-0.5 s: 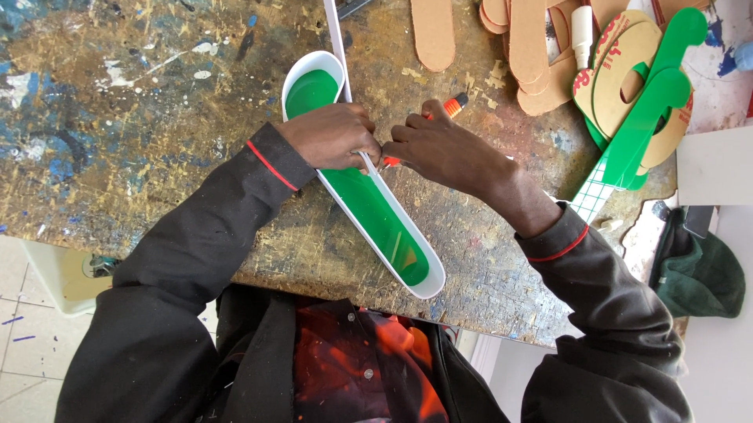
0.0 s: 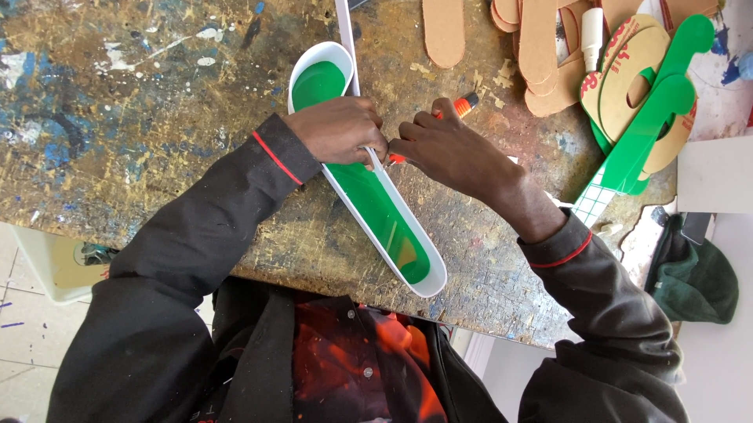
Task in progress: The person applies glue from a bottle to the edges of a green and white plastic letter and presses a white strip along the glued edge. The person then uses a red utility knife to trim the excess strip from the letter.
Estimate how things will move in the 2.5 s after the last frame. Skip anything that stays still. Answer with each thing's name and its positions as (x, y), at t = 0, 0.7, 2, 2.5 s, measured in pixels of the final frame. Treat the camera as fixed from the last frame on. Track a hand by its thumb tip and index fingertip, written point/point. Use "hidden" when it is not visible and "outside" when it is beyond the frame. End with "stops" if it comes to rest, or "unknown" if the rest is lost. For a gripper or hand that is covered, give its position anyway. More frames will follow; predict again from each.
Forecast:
left hand: (374, 171)/(363, 158) (369, 171)/(381, 160) (368, 173)/(374, 156) (369, 168)/(376, 152)
right hand: (418, 165)/(400, 156) (412, 155)/(397, 152) (406, 153)/(396, 150) (406, 154)/(388, 151)

